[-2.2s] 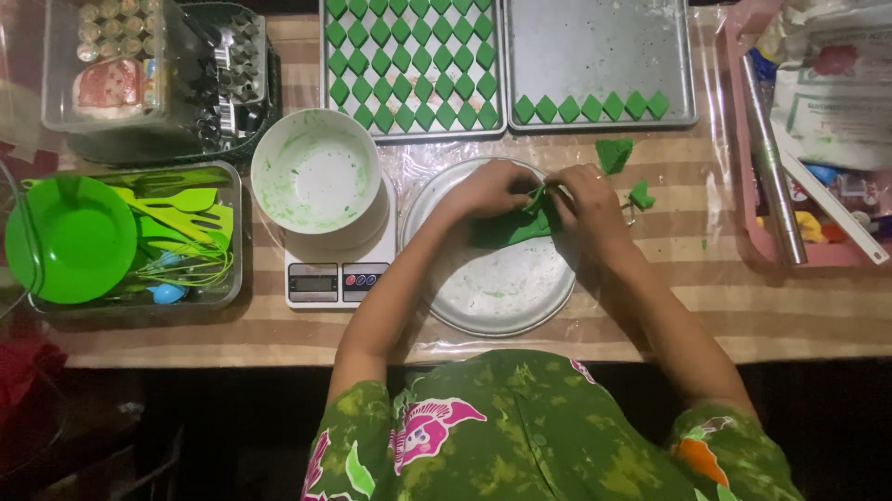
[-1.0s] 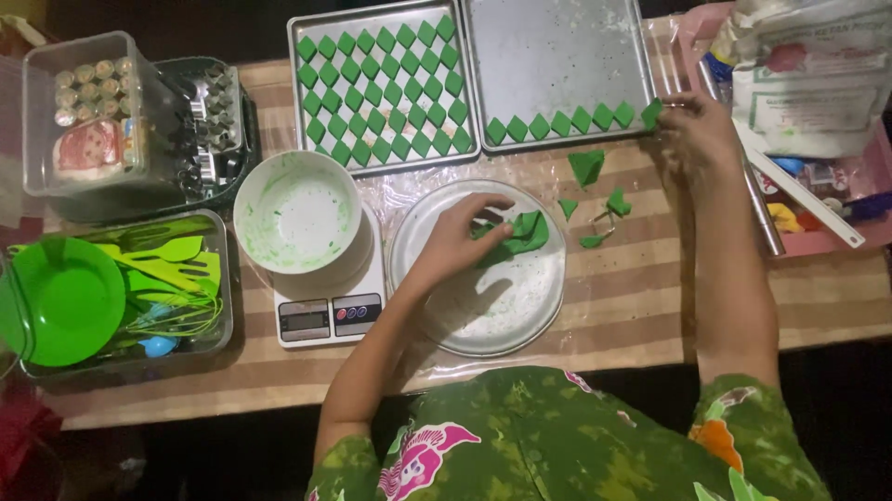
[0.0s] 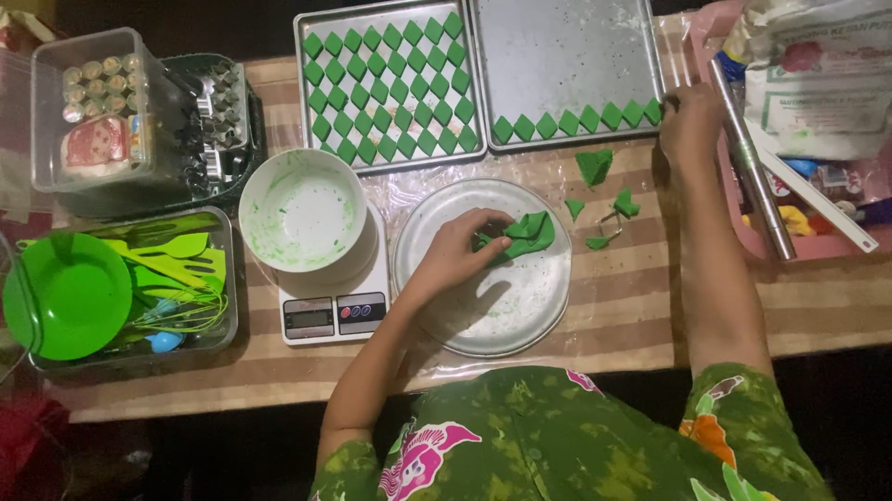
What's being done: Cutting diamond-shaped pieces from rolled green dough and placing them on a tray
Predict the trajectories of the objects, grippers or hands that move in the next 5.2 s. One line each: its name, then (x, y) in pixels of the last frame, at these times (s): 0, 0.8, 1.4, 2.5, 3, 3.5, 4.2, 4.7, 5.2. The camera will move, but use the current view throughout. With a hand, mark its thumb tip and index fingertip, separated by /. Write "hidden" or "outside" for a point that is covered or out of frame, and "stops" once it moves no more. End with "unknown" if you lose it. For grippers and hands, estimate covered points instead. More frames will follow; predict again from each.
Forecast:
rolled green dough sheet: (521, 237) (522, 238) (525, 243) (510, 245) (510, 245) (510, 245) (510, 245) (506, 239) (503, 236)
small metal diamond cutter: (486, 234) hidden hidden (535, 211) (447, 224) (449, 221) (449, 221) hidden hidden
green dough diamond: hidden hidden hidden (533, 222) (510, 90) (505, 96) (503, 98) stops
left hand: (507, 241)/(511, 223) (500, 229)/(506, 216) (522, 214)/(534, 200) (537, 209)/(543, 192) (461, 219)/(467, 207) (463, 219)/(468, 209) (462, 220)/(469, 210) (502, 257)/(487, 216) (489, 239)/(489, 217)
right hand: (673, 106)/(665, 99) (545, 224)/(537, 209) (532, 277)/(525, 261) (537, 232)/(540, 199) (512, 92)/(513, 79) (509, 91)/(509, 81) (507, 93)/(509, 79) (521, 244)/(516, 206) (524, 244)/(511, 213)

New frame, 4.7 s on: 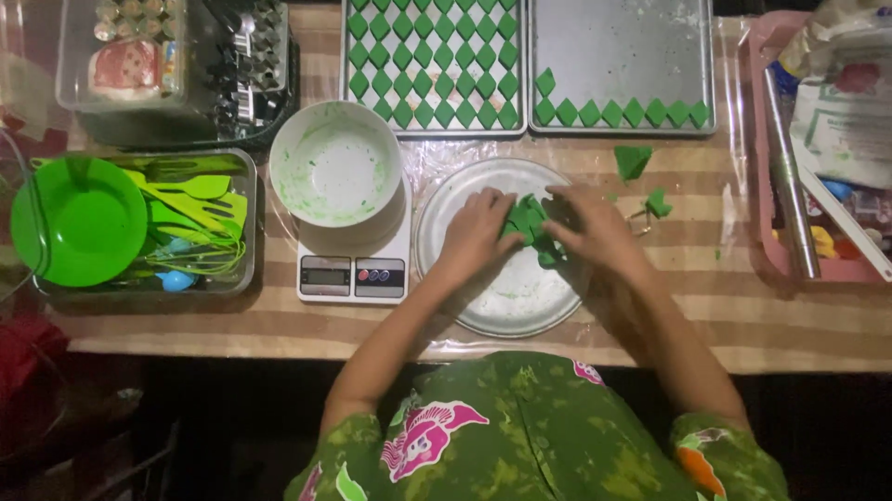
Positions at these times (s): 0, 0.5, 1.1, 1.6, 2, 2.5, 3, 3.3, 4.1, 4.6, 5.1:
rolled green dough sheet: (530, 227) (527, 223) (522, 233) (529, 239) (535, 245) (535, 245) (535, 245) (535, 245) (515, 235) (506, 249) (516, 248)
small metal diamond cutter: hidden hidden hidden hidden (515, 205) (505, 201) (493, 205) (493, 202) hidden hidden hidden
green dough diamond: hidden hidden hidden hidden (540, 201) (579, 113) (566, 79) stops
left hand: (525, 244)/(516, 200) (512, 225)/(516, 202) (508, 211)/(526, 202) (528, 228)/(528, 218) (544, 206)/(543, 190) (533, 206)/(529, 174) (511, 204)/(515, 191) (509, 203)/(515, 191) (500, 226)/(501, 219) (492, 250)/(506, 231) (504, 232)/(505, 218)
right hand: (547, 232)/(547, 194) (548, 233)/(541, 200) (540, 269)/(531, 258) (541, 280)/(528, 268) (583, 234)/(575, 219) (586, 112)/(594, 88) (576, 71)/(576, 68) (571, 72)/(571, 69) (520, 258)/(524, 220) (521, 250)/(522, 231) (545, 241)/(539, 211)

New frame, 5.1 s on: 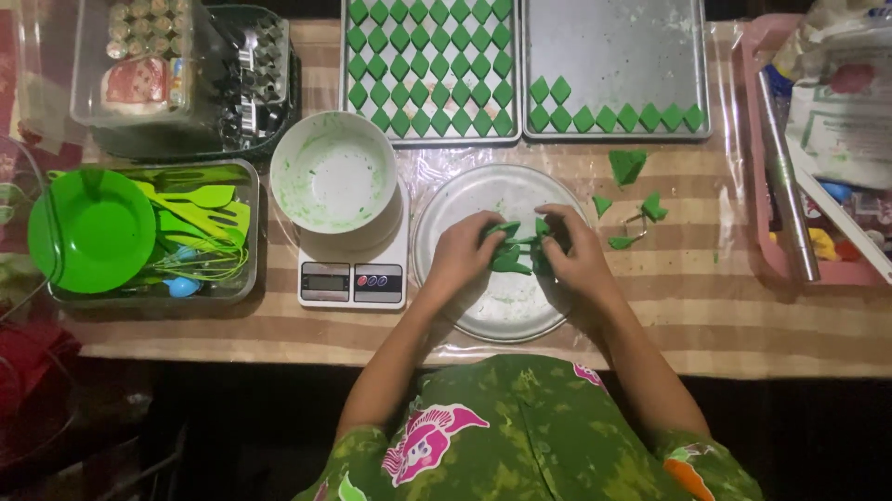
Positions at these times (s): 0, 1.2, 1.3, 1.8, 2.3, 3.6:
small metal diamond cutter: hidden (505, 239) (501, 235) (479, 226) (481, 223) hidden
green dough diamond: hidden (518, 236) (527, 227) (589, 78) (582, 84) (584, 96)
left hand: (503, 235)/(504, 221) (523, 250)/(512, 228) (522, 245)/(512, 219) (494, 227)/(493, 210) (494, 223)/(498, 211) (467, 263)/(476, 252)
right hand: (544, 244)/(538, 214) (524, 240)/(521, 225) (532, 232)/(529, 217) (599, 72)/(599, 67) (590, 73)/(589, 70) (610, 232)/(608, 230)

